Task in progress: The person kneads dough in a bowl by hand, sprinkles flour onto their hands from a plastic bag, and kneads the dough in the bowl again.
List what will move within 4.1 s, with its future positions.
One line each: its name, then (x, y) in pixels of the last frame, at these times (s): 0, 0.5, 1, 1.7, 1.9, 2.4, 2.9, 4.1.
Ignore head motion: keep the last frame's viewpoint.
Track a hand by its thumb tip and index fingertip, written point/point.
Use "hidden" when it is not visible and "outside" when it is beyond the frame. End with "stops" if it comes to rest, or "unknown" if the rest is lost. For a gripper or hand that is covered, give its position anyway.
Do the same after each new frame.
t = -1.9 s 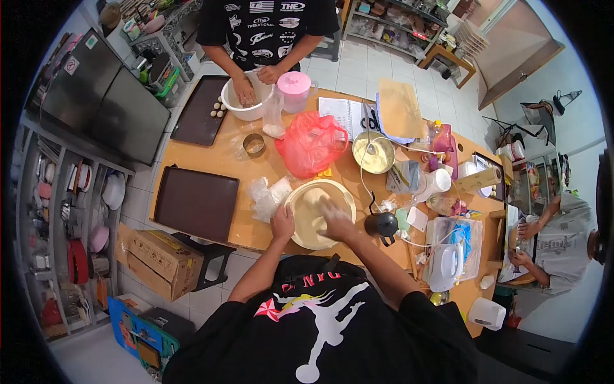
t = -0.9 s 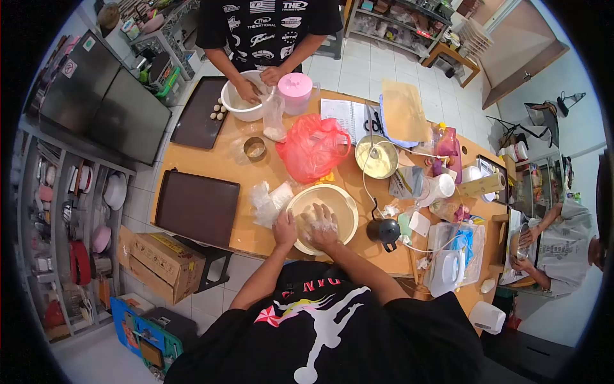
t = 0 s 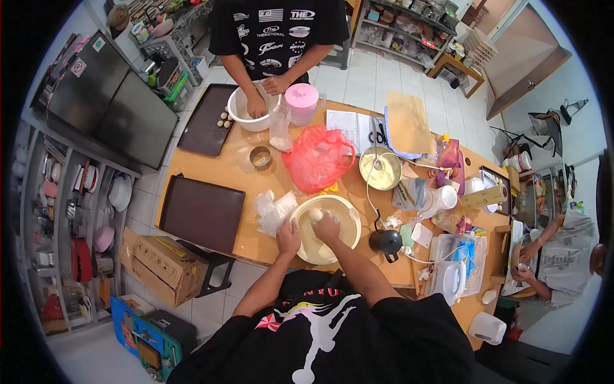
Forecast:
lump of pale dough: (318, 217) (319, 222) (320, 230) (323, 226) (325, 227) (322, 232) (317, 233) (316, 232)
right hand: (313, 222)/(319, 213) (315, 230)/(322, 218) (318, 239)/(322, 220) (328, 237)/(330, 215) (328, 238)/(322, 223) (338, 232)/(335, 224) (319, 240)/(315, 218) (314, 225)/(323, 216)

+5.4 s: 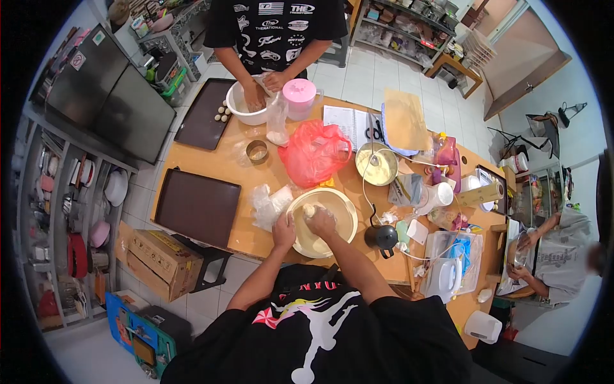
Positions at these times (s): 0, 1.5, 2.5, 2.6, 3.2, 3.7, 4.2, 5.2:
lump of pale dough: (311, 212) (313, 221) (325, 213) (325, 212) (323, 236) (324, 219) (318, 214) (318, 218)
right hand: (305, 216)/(314, 210) (306, 223)/(311, 210) (313, 203)/(316, 204) (314, 201)/(317, 202) (309, 235)/(317, 233) (305, 209)/(312, 207) (331, 201)/(333, 200) (309, 212)/(314, 209)

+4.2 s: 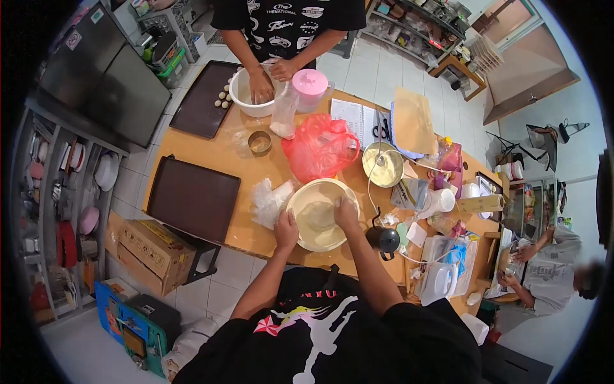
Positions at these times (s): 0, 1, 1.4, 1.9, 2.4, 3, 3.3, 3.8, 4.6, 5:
lump of pale dough: (321, 213) (322, 218) (326, 206) (318, 209) (314, 224) (329, 204) (330, 211) (328, 209) (318, 222) (325, 239)
right hand: (337, 201)/(338, 200) (314, 211)/(318, 209) (317, 193)/(322, 195) (330, 189)/(330, 197) (305, 220)/(311, 213) (322, 190)/(324, 193) (331, 193)/(330, 195) (318, 196)/(324, 196) (321, 215)/(323, 209) (323, 235)/(330, 229)

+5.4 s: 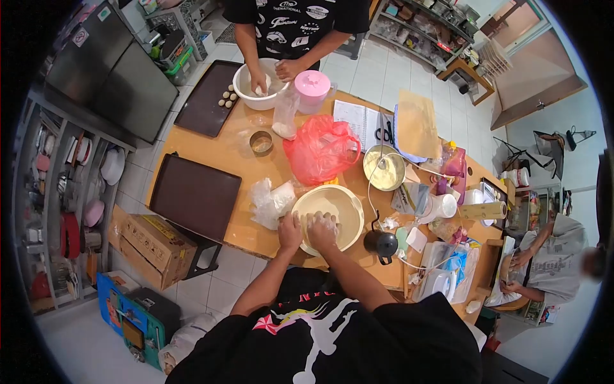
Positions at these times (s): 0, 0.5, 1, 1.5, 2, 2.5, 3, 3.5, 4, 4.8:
lump of pale dough: (322, 226) (328, 212) (320, 230) (328, 232) (336, 216) (332, 210) (329, 217) (323, 235) (321, 231) (320, 214)
right hand: (311, 218)/(318, 219) (318, 200)/(325, 202) (315, 230)/(321, 226) (315, 227)/(321, 227) (330, 203)/(332, 204) (334, 194)/(338, 196) (320, 206)/(326, 206) (315, 227)/(320, 224) (328, 224)/(333, 222) (314, 213)/(323, 217)

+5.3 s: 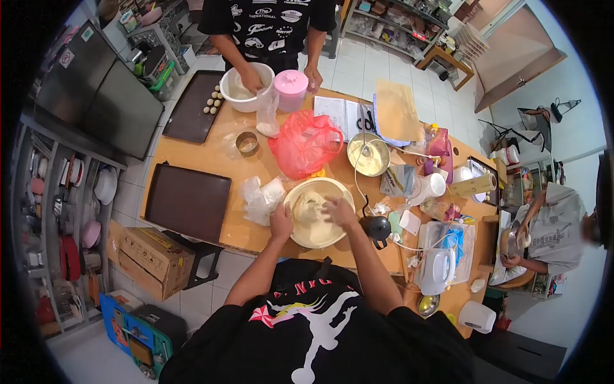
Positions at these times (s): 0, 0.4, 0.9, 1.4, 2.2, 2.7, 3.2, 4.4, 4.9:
lump of pale dough: (311, 207) (308, 205) (304, 226) (300, 208) (316, 210) (310, 230) (303, 210) (311, 232) (315, 211)
right hand: (324, 203)/(322, 199) (304, 199)/(307, 199) (307, 234)/(309, 232) (298, 209)/(304, 210) (322, 199)/(333, 191) (304, 229)/(310, 235) (304, 197)/(303, 199) (303, 231)/(309, 232) (303, 198)/(308, 201)

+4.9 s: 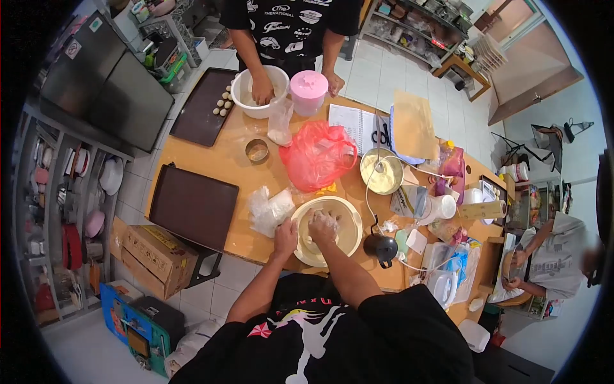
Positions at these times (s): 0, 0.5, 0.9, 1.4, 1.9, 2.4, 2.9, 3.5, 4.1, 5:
lump of pale dough: (323, 227) (320, 229) (321, 243) (321, 225) (321, 227) (313, 233) (304, 220) (315, 221) (314, 242) (321, 218)
right hand: (312, 212)/(317, 216) (322, 212)/(326, 218) (312, 239)/(317, 235) (312, 214)/(317, 215) (334, 217)/(340, 216) (317, 235)/(321, 231) (299, 216)/(304, 216) (333, 204)/(335, 205) (305, 239)/(313, 240) (324, 198)/(319, 199)

